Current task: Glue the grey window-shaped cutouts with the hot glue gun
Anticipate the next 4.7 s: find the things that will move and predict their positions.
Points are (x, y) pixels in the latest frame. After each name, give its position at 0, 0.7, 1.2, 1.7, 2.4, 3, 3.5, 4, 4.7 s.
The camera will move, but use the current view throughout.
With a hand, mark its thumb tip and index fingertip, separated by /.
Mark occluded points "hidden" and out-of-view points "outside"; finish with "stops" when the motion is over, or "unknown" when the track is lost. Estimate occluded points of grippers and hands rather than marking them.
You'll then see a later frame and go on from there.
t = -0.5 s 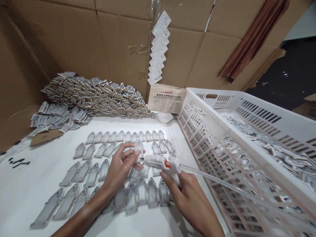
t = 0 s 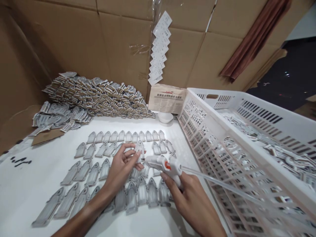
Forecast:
white hot glue gun: (168, 165) (183, 167) (217, 169) (213, 165) (205, 164) (180, 162) (180, 162) (177, 162) (173, 163)
grey window-shaped cutout: (140, 151) (141, 149) (144, 147) hidden hidden hidden (147, 144) stops
grey window-shaped cutout: (157, 148) (157, 148) (157, 148) (158, 147) (159, 146) (157, 154) (154, 150) (150, 150) (149, 152)
left hand: (142, 150)/(135, 147) (142, 147)/(137, 147) (145, 145)/(140, 143) (158, 147)/(151, 145) (160, 147)/(152, 143) (157, 155)/(149, 148) (155, 154)/(147, 148) (150, 152)/(143, 149) (149, 153)/(142, 149)
right hand: (164, 174)/(166, 187) (183, 174)/(175, 166) (215, 176)/(201, 170) (211, 168)/(199, 166) (201, 169)/(189, 163) (178, 168)/(172, 170) (176, 166)/(169, 170) unknown

